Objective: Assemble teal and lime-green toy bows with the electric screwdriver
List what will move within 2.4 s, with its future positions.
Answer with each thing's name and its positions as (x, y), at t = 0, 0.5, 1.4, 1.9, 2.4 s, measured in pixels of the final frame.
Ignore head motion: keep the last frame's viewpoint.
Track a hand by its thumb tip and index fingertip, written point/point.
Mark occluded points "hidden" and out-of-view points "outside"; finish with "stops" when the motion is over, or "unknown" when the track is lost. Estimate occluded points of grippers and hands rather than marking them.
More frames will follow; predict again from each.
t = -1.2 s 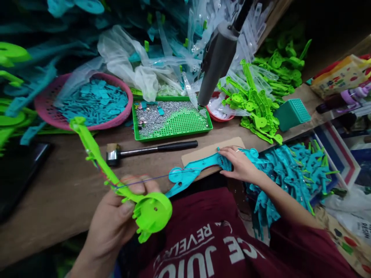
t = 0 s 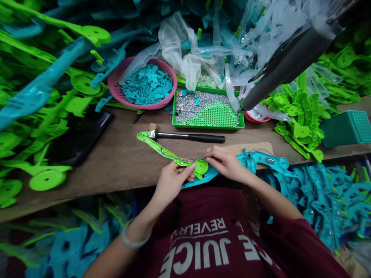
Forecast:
lime-green bow limb with round wheel: (173, 157) (174, 155) (166, 163) (165, 156) (159, 152)
teal bow body: (242, 161) (239, 160) (229, 157) stops
small mallet with black handle: (185, 136) (185, 136) (182, 139) (166, 103) (166, 103)
left hand: (198, 164)/(192, 163) (190, 173)/(182, 158) (180, 171)/(177, 164) (179, 167)/(176, 154) (175, 164)/(177, 157)
right hand: (207, 160)/(204, 161) (199, 172)/(196, 170) (181, 134)/(181, 135) (184, 163)/(182, 151) (179, 173)/(182, 171)

